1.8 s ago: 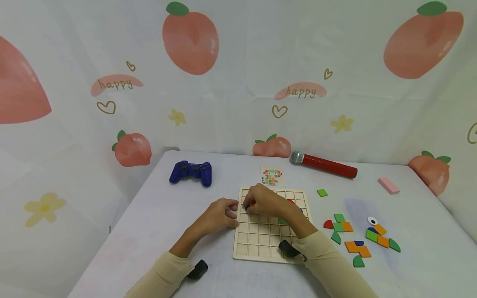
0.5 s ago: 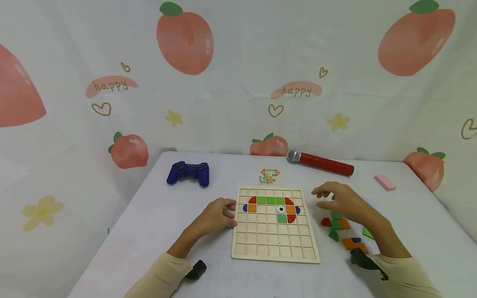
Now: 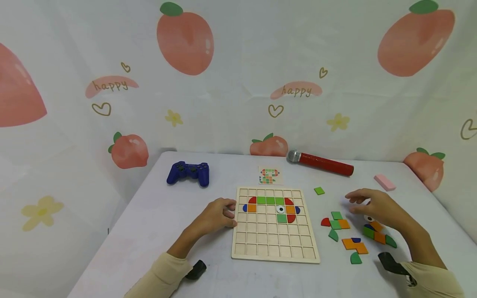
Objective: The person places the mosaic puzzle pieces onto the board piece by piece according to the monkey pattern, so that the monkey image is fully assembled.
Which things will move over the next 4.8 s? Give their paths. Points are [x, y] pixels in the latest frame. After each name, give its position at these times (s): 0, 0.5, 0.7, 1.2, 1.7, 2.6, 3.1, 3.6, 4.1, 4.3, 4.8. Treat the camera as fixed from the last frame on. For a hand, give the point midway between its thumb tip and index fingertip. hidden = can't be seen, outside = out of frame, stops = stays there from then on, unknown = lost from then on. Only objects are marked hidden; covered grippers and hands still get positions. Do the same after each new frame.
white round eye tile: [369, 219] [369, 216] [369, 214] [370, 212] [365, 209] [316, 207] [284, 207] [265, 207] stops
right hand: [347, 206] [362, 213] [364, 213] [368, 213] [364, 212] [312, 210] [281, 208] [261, 210] [258, 211] [258, 212] [272, 208]

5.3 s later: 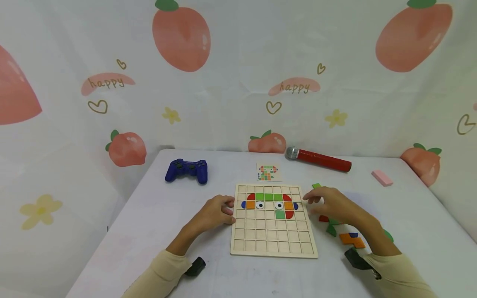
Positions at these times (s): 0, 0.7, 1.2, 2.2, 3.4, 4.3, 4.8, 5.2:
red quarter-circle tile: [323, 219] [323, 219] [321, 215] [307, 213] [251, 213] stops
right hand: [304, 208] [320, 218] [317, 219] [305, 218] [249, 217] [249, 215] [258, 214] [283, 211]

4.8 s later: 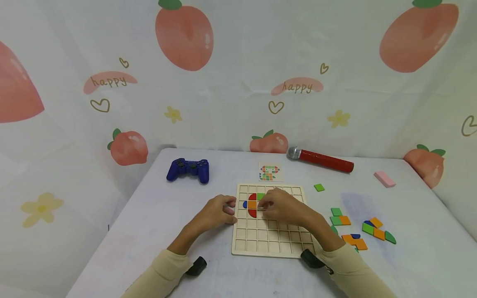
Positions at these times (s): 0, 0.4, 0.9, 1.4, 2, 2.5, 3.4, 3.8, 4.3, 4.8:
lime green square tile: [319, 187] [319, 187] [319, 187] [319, 187] [319, 189] [319, 191] [286, 201] [269, 208] [262, 213] [262, 214]
right hand: [260, 214] [285, 211] [314, 205] [318, 192] [318, 192] [318, 194] [284, 204] [268, 210] [260, 216] [260, 217]

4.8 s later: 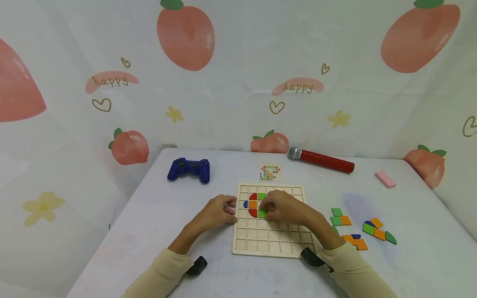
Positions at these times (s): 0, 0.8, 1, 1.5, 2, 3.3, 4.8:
orange square tile: [346, 220] hidden hidden hidden [346, 221] [313, 219] [263, 223]
right hand: [260, 217] [296, 212] [312, 212] [338, 217] [344, 222] [310, 222] [260, 226]

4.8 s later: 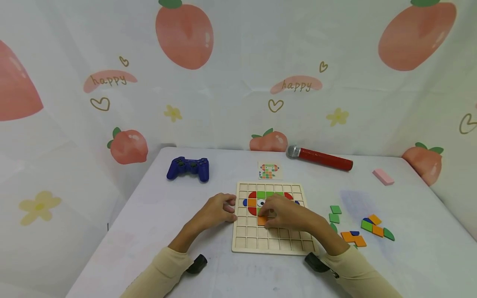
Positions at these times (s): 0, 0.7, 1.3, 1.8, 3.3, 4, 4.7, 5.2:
orange square tile: [360, 241] hidden hidden hidden [347, 232] [315, 225] [283, 221] [273, 221]
right hand: [260, 224] [277, 223] [322, 229] [350, 238] [344, 237] [311, 229] [279, 225] [270, 225]

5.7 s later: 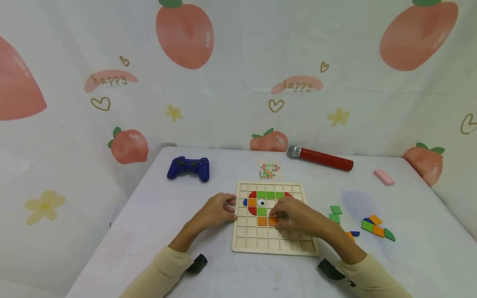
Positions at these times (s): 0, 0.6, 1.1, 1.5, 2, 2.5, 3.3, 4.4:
orange square tile: [376, 220] [376, 220] [376, 220] [376, 220] [376, 220] [376, 220] [373, 217] [294, 221]
right hand: [271, 225] [279, 221] [317, 216] [349, 213] [369, 216] [375, 218] [370, 218] [290, 225]

